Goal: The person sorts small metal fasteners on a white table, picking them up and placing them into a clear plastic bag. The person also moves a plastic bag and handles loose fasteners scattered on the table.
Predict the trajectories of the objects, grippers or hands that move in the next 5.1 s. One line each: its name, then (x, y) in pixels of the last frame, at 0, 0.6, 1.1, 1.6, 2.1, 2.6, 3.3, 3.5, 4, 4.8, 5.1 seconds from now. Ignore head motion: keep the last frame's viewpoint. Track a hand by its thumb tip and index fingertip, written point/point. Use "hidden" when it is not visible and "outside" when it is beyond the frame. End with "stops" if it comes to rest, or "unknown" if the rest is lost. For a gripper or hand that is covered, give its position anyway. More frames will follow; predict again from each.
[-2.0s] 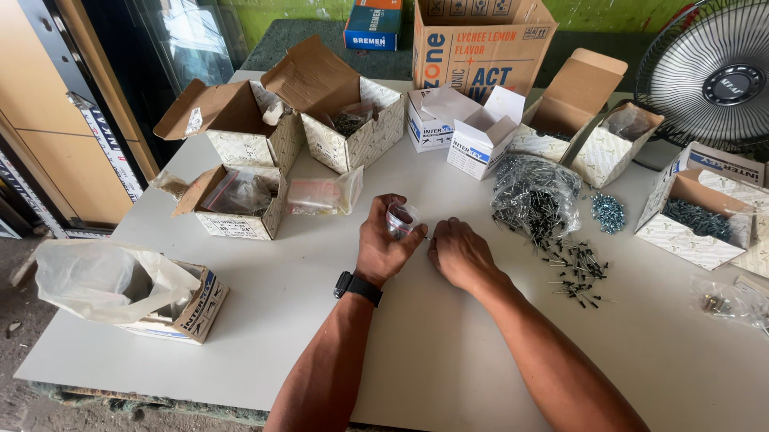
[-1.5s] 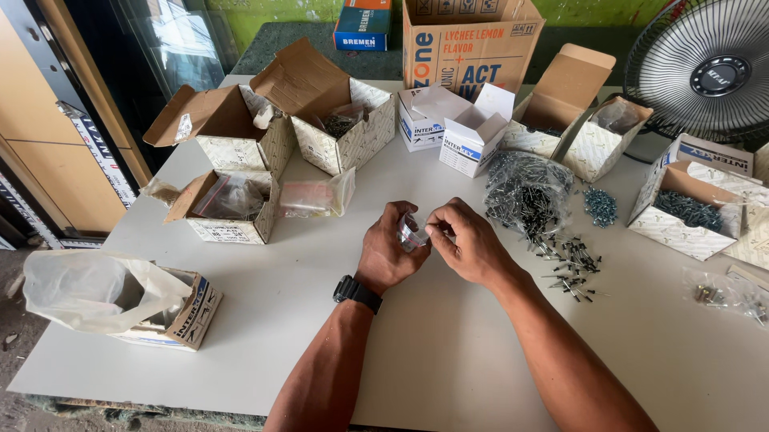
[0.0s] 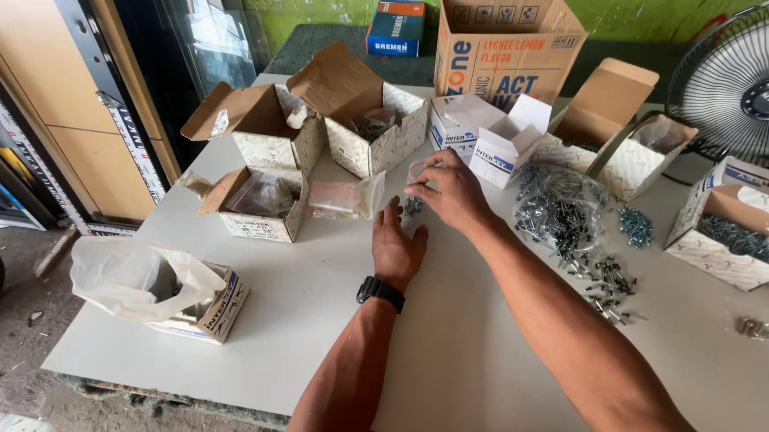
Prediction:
loose pile of black rivets: (607, 286) (607, 286) (607, 286) (607, 286) (607, 286) (607, 286) (607, 286) (607, 286) (607, 286) (599, 288) (585, 279)
left hand: (423, 230)/(397, 199) (416, 228)/(400, 204) (414, 229)/(397, 202) (414, 227)/(398, 204) (415, 226)/(400, 204) (445, 248)/(442, 236) (461, 265)/(463, 244) stops
right hand: (407, 188)/(419, 186) (426, 191)/(434, 185) (421, 199)/(427, 189) (427, 184)/(434, 175) (420, 190)/(426, 171) (461, 333)/(475, 271) (576, 229)/(562, 209) (549, 230)/(542, 211) (557, 243)/(544, 231) (569, 323)/(598, 259) (553, 308)/(584, 253)

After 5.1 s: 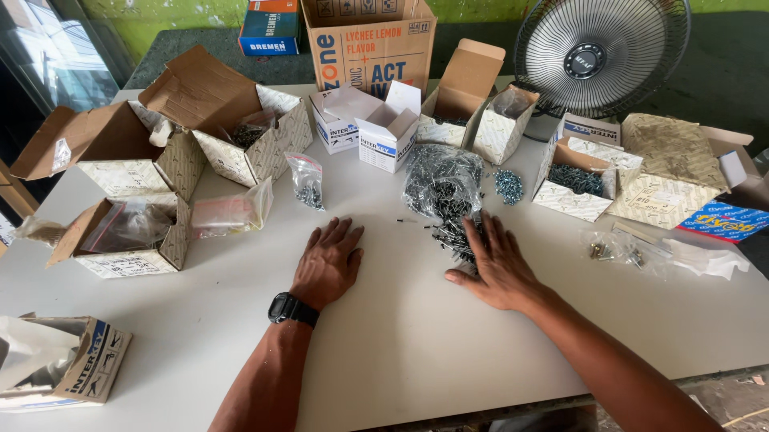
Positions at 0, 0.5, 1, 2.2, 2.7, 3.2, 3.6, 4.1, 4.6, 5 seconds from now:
loose pile of black rivets: (458, 240) (445, 234) (453, 239) (465, 230) (474, 231) (487, 232) stops
left hand: (359, 252)/(362, 228) (386, 266)/(389, 224) (424, 272)/(426, 233) (377, 248)/(394, 230) (390, 256)/(406, 238) (387, 251)/(393, 246) (381, 244)/(384, 227) (361, 234)/(368, 228) (351, 242)/(359, 220) (360, 246)/(369, 234)
right hand: (446, 272)/(465, 217) (421, 271)/(443, 222) (442, 263)/(460, 212) (414, 294)/(424, 227) (417, 289)/(427, 228) (412, 287)/(416, 237) (417, 281)/(417, 236) (420, 273)/(421, 237) (419, 277)/(421, 252) (404, 289)/(401, 251)

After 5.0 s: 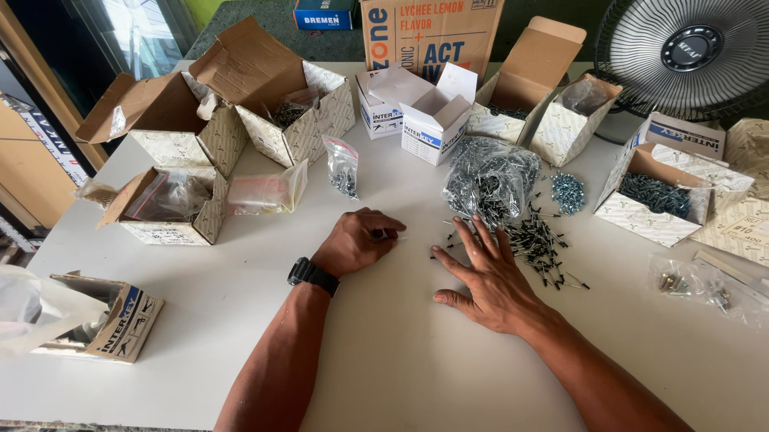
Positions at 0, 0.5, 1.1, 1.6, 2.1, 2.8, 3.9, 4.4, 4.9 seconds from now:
left hand: (392, 242)/(403, 230) (418, 280)/(429, 266) (437, 269)/(441, 260) (391, 238)/(395, 231) (390, 239)/(395, 234) (422, 263)/(431, 239) (385, 239)/(392, 237) (364, 234)/(386, 217) (360, 245)/(377, 214)
right hand: (434, 295)/(435, 252) (436, 294)/(440, 248) (441, 287)/(448, 246) (452, 281)/(461, 245) (438, 293)/(445, 254) (486, 261)/(472, 245) (428, 261)/(416, 258) (461, 221)/(451, 211) (445, 233)/(431, 219)

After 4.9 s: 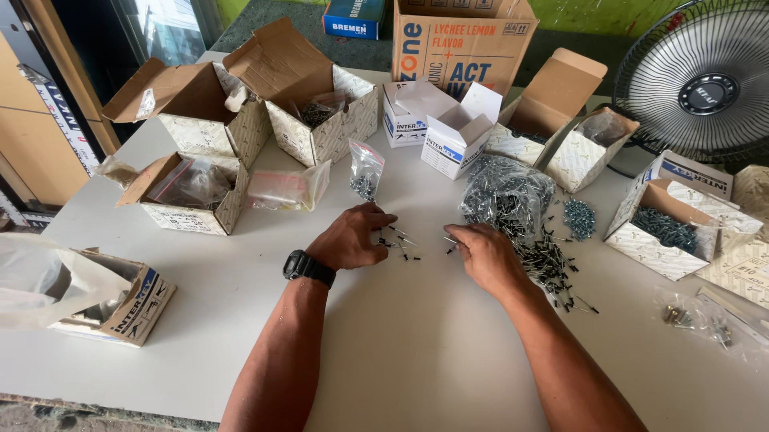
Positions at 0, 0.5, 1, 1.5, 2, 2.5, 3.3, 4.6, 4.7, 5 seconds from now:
small bunch of black rivets: (398, 242) (406, 250) (408, 243) (406, 244) (398, 215) (401, 216) stops
left hand: (378, 250)/(397, 222) (393, 256)/(406, 234) (396, 247)/(406, 229) (399, 247)/(403, 240) (395, 222)/(401, 212) (397, 231)/(402, 205) (439, 266)/(442, 259) (441, 271)/(456, 258) (441, 271)/(458, 260) (441, 274)/(454, 273)
right hand: (460, 247)/(446, 231) (423, 261)/(415, 243) (415, 263)/(412, 232) (410, 247)/(408, 241) (408, 218)/(404, 212) (414, 223)/(408, 207) (487, 265)/(484, 246) (486, 265)/(474, 254) (482, 267)/(472, 257) (493, 260)/(481, 254)

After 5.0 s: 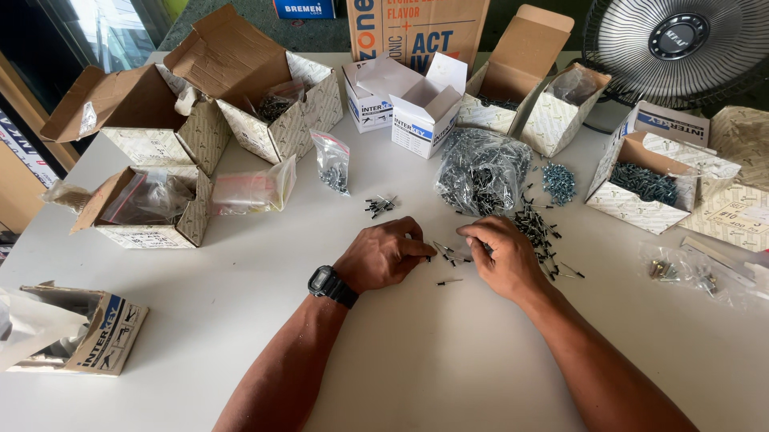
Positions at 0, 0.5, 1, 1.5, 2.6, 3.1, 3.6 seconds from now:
small bunch of black rivets: (445, 254) (441, 256) (441, 259) (436, 262) stops
left hand: (421, 259)/(433, 257) (416, 267)/(423, 268) (428, 271)/(433, 268) (422, 266)/(424, 267) (423, 275)/(434, 272) (426, 269)/(433, 270) (422, 269)/(444, 243)
right hand: (472, 238)/(460, 233) (473, 249)/(467, 246) (472, 264)/(472, 260) (452, 288)/(452, 287) (453, 265)/(449, 256) (445, 265)/(444, 257) (492, 229)/(494, 215)

